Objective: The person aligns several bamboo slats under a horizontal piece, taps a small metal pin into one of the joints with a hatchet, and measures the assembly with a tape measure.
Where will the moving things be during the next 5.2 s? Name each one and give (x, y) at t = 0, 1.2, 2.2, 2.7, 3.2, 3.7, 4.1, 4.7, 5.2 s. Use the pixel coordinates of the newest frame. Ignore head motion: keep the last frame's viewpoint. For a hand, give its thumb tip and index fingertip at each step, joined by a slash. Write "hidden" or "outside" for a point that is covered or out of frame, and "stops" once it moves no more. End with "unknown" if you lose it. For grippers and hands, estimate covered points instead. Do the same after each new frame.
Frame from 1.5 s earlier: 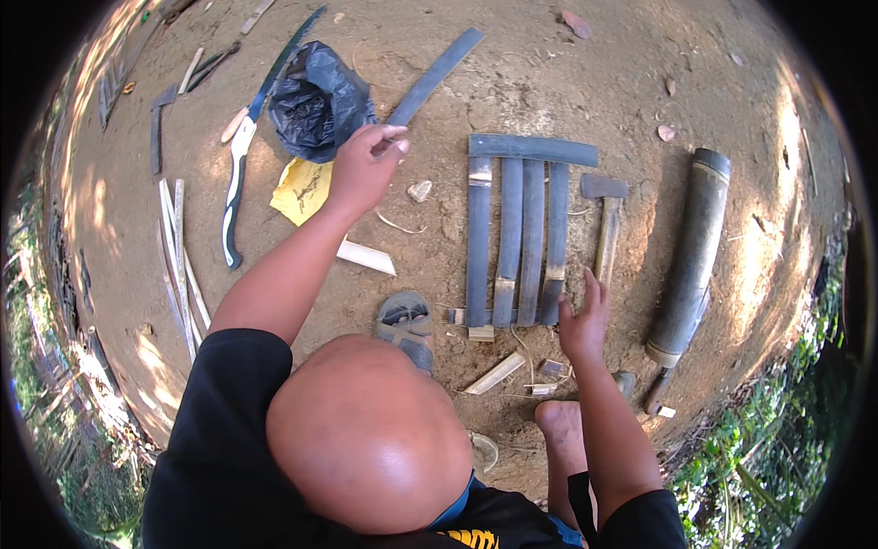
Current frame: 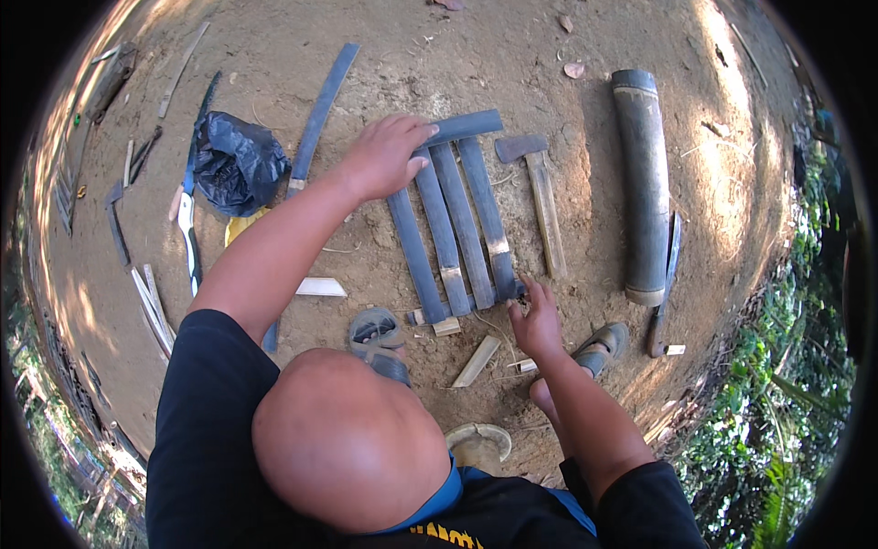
left hand: (424, 160)/(429, 128) (439, 155)/(446, 119) (434, 149)/(428, 127) (432, 148)/(427, 121) (324, 135)/(319, 123) (397, 158)/(398, 133) (399, 161)/(398, 133) (460, 140)/(461, 102) (459, 138)/(460, 117)
right hand: (512, 305)/(525, 277) (479, 147)/(475, 109) (482, 140)/(468, 113) (471, 157)/(467, 115) (470, 156)/(466, 115) (470, 159)/(466, 116) (471, 158)/(464, 116) (470, 159)/(464, 116) (493, 176)/(505, 134)

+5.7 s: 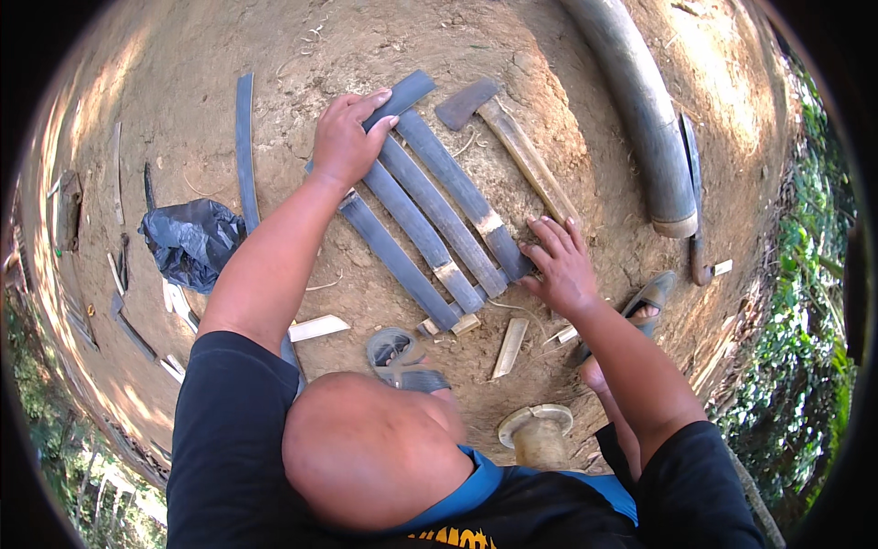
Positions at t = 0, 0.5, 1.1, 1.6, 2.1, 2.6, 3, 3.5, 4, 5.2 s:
right hand: (524, 282)/(523, 247) (525, 281)/(527, 254) (531, 280)/(530, 254) (533, 284)/(531, 251) (533, 279)/(532, 251) (507, 263)/(512, 217) (434, 104)/(435, 74) (432, 92)/(443, 69) (461, 174)/(464, 136) (453, 197)/(449, 153)

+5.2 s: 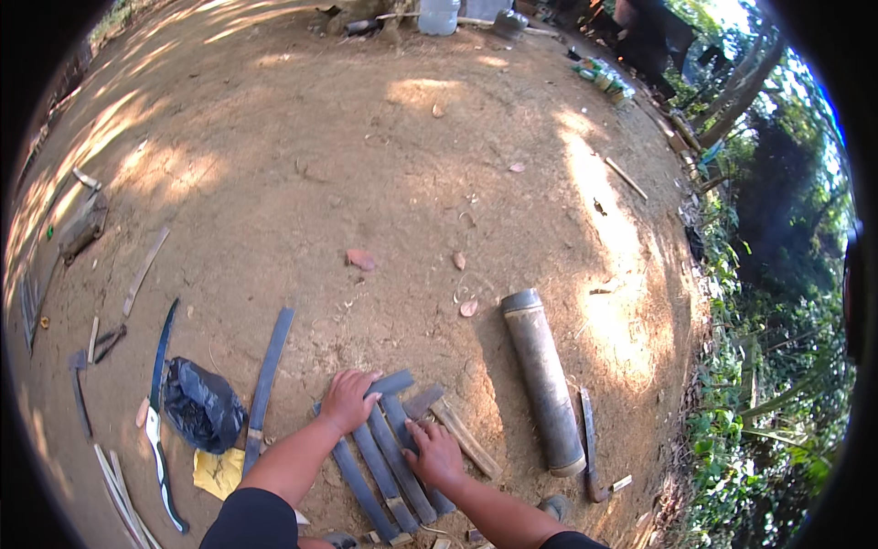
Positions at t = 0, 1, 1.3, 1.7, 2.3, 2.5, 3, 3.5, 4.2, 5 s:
left hand: (384, 397)/(385, 374) (387, 405)/(384, 385) (374, 453)/(367, 410) outside outside outside outside outside outside outside
right hand: (411, 452)/(414, 422) (409, 451)/(408, 410) (410, 454)/(409, 406) (477, 513)/(477, 478) outside outside outside outside outside outside

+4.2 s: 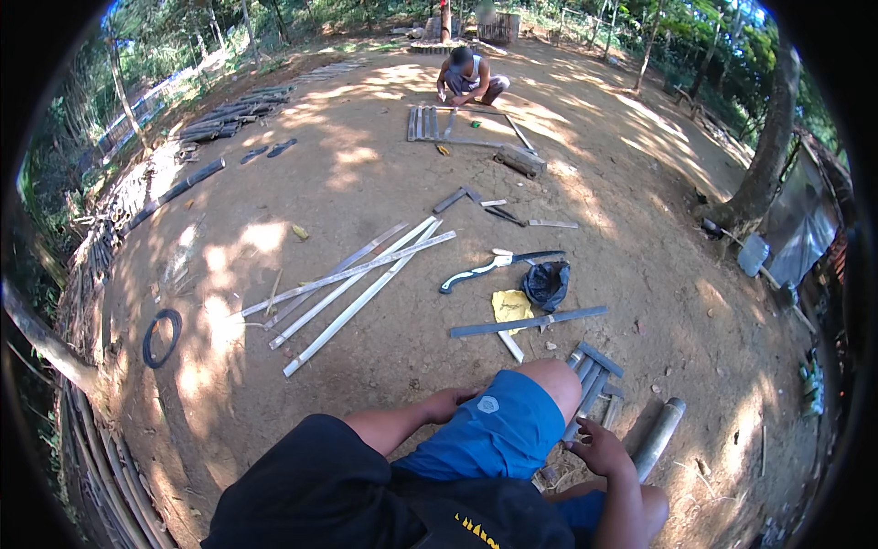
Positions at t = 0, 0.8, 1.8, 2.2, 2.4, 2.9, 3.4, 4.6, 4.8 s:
left hand: (479, 411)/(484, 393) (478, 416)/(485, 393) (475, 421)/(479, 397) (475, 417)/(477, 396) (475, 417)/(476, 398) (414, 439)/(422, 427) (442, 435)/(446, 422) stops
right hand: (566, 447)/(581, 419) (563, 446)/(576, 417) (561, 448)/(573, 418) (559, 449)/(573, 418) (561, 450)/(574, 420) (556, 453)/(569, 423) (559, 464)/(573, 437) (570, 478)/(585, 462) (572, 482)/(585, 462)

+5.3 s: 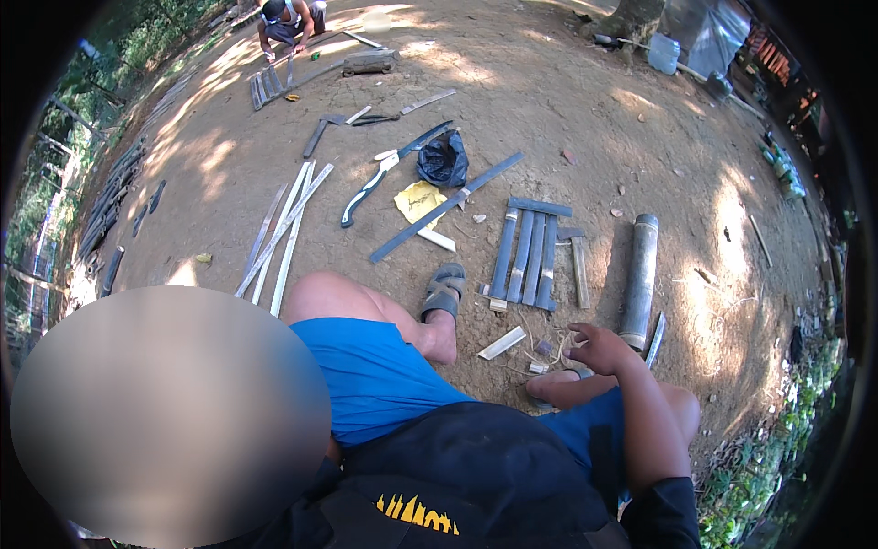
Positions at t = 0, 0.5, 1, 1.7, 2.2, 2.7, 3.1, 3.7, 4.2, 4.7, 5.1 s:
left hand: (426, 365)/(422, 351) (424, 364)/(420, 352) (381, 325)/(376, 317) (332, 128)/(341, 127) (352, 108)/(357, 111) (364, 108)/(368, 113) (357, 110)/(361, 113) (314, 181)/(332, 186) (353, 191)/(374, 194) (386, 140)/(383, 152) (419, 129)/(408, 127)
right hand: (566, 355)/(572, 326) (565, 350)/(571, 319) (531, 328)/(533, 287) (497, 258)/(503, 252) (445, 189)/(448, 194) (436, 190)/(441, 184) (427, 194)/(432, 187) (460, 225)/(460, 226) (496, 275)/(497, 277) (518, 204)/(523, 199) (545, 218)/(549, 217)

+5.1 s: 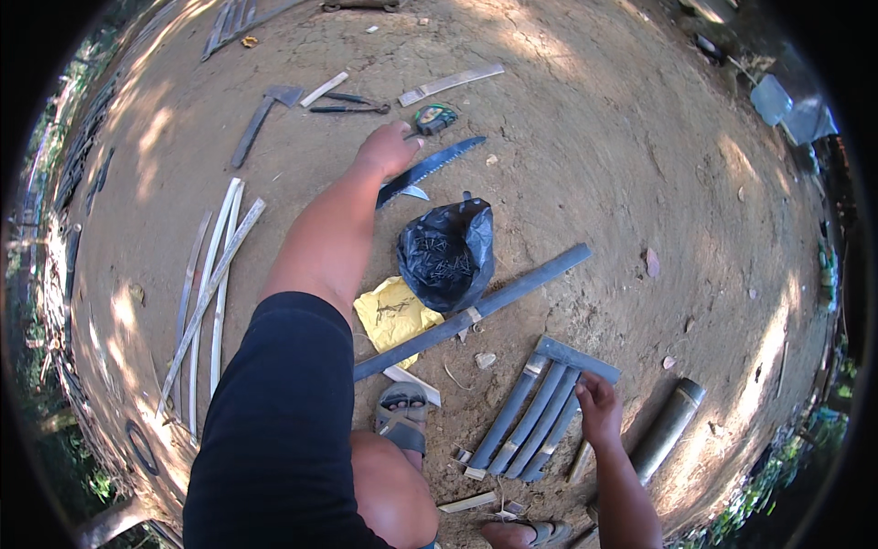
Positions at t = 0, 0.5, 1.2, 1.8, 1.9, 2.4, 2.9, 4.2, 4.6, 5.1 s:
green and black tape measure: (435, 119) (442, 117) (506, 450) (536, 425) (539, 423) (604, 417) (621, 405) (625, 400) stops
left hand: (421, 144)/(402, 128) (429, 128)/(416, 98) (467, 457)/(514, 453) (500, 425)/(514, 414) (508, 419)/(512, 411) (518, 376)/(515, 371) (520, 357)/(513, 352) (564, 387)/(604, 363) (563, 390)/(599, 357) (559, 386)/(599, 356)
right hand: (578, 387)/(585, 374) (508, 480)/(513, 475) (528, 426)/(488, 400) (510, 438)/(523, 405) (511, 437)/(527, 408) (593, 427)/(593, 406) (608, 410)/(608, 395) (607, 402)/(607, 389) stops

